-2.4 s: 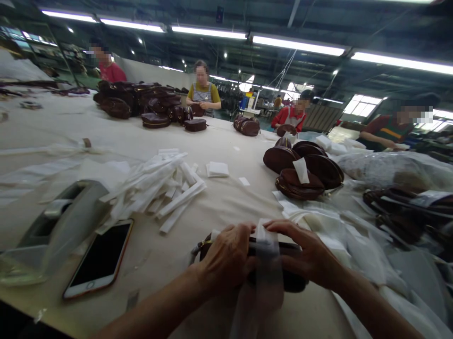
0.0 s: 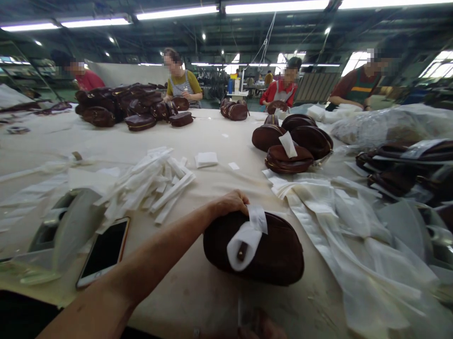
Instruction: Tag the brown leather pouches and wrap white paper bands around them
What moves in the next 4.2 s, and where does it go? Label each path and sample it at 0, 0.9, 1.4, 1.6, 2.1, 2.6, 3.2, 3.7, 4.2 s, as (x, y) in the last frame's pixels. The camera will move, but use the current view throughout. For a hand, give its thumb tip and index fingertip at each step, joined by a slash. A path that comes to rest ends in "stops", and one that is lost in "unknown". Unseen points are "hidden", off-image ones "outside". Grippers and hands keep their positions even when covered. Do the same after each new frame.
brown leather pouch: (255, 247) (249, 245) (248, 246) (247, 244) (245, 238) (244, 234) (245, 234) (247, 234) (251, 235)
white paper band: (248, 239) (246, 222) (245, 224) (243, 223) (254, 245) (251, 246) (250, 241) (247, 241) (250, 247)
left hand: (250, 217)/(249, 213) (250, 216)/(248, 216) (245, 216)/(247, 213) (237, 215)/(243, 211) (245, 254)/(254, 239) (244, 253)/(253, 245) (245, 255)/(253, 252) (244, 252)/(252, 244) (239, 261)/(251, 251)

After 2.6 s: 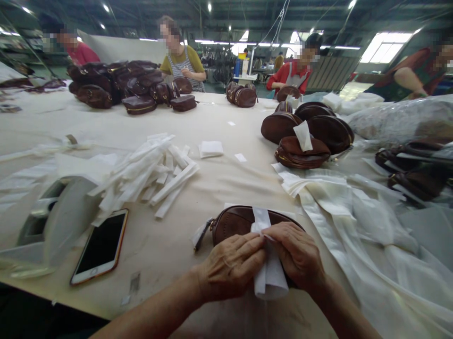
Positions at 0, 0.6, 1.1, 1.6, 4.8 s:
brown leather pouch: (258, 240) (259, 240) (262, 240) (264, 239) (268, 244)
left hand: (258, 263)/(268, 253) (260, 266)/(268, 260) (258, 262)/(267, 252) (251, 269)/(265, 258) (251, 268)/(270, 265)
right hand: (273, 239)/(263, 237) (274, 252)/(261, 249) (274, 269)/(257, 261) (285, 278)/(264, 267) outside

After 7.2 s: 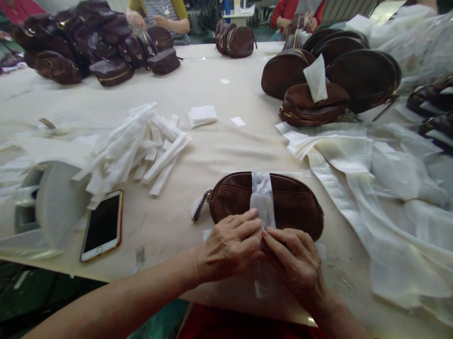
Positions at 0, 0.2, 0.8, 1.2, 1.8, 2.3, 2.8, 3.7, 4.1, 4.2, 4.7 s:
white paper band: (263, 217) (263, 216) (263, 218) (263, 225) (262, 229) (262, 219) (258, 205) stops
left hand: (263, 252)/(262, 237) (259, 246)/(264, 243) (265, 246)/(269, 241) (267, 251)/(268, 243) (261, 248)/(266, 244) (257, 249)/(265, 244) (252, 249)/(257, 246) (250, 245)/(253, 249) (256, 241)/(266, 230) (259, 240)/(266, 232) (257, 240)/(266, 227)
right hand: (270, 246)/(261, 235) (272, 247)/(262, 235) (271, 250)/(265, 242) (286, 275)/(272, 264) (279, 321)/(260, 307) (296, 285)/(271, 274) (270, 221)/(257, 226) (265, 208)/(259, 210) (264, 206)/(261, 212) (265, 205)/(262, 212) (268, 204)/(265, 206)

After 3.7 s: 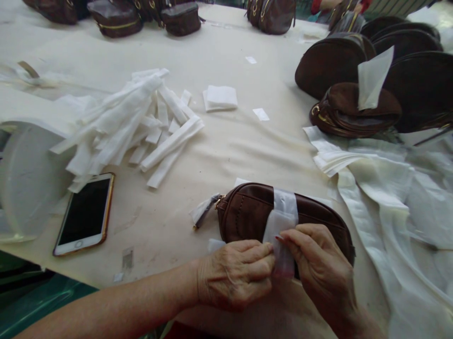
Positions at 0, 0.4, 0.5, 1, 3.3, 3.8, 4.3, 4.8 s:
brown leather pouch: (285, 229) (283, 227) (283, 227) (279, 225) (277, 223) (283, 228) (283, 227) (277, 225)
left hand: (267, 283)/(267, 283) (275, 280)/(287, 265) (278, 277)/(286, 265) (274, 275)/(286, 259) stops
right hand: (290, 237)/(281, 237) (290, 235)/(284, 241) (292, 235)/(286, 241) (298, 236)/(291, 235) (358, 338)/outside (288, 224)/(291, 232) (281, 225)/(292, 213) (310, 229)/(291, 225)

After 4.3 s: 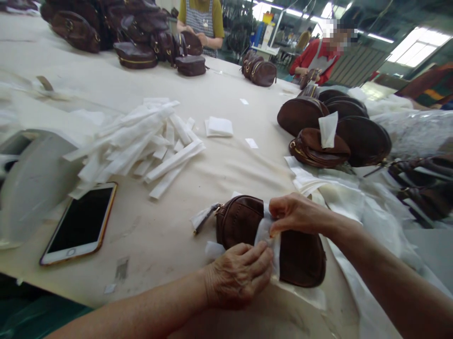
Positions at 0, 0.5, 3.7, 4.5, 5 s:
right hand: (269, 234)/(278, 224) (291, 233)/(278, 231) outside unknown

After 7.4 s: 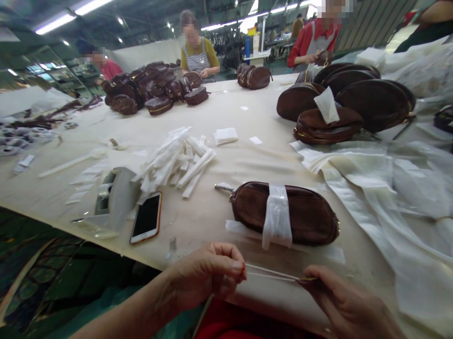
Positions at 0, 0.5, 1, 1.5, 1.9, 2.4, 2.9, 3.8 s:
brown leather pouch: (285, 214) (285, 214) (285, 214) (276, 212) (271, 214) (271, 217) (270, 218) (268, 214)
white paper band: (277, 217) (277, 217) (277, 217) (291, 222) (289, 208) (288, 204) (290, 207) (286, 208)
hang tag with string: (301, 279) (261, 267) (234, 230) (228, 189) (233, 181) (228, 188) (230, 196) (226, 196)
left hand: (243, 273)/(239, 273) (262, 267)/(258, 273) (231, 230)/(232, 239) (229, 202)/(234, 197) (227, 200)/(231, 195) (229, 200)/(233, 195) (232, 205)/(228, 204) (221, 205)/(221, 206)

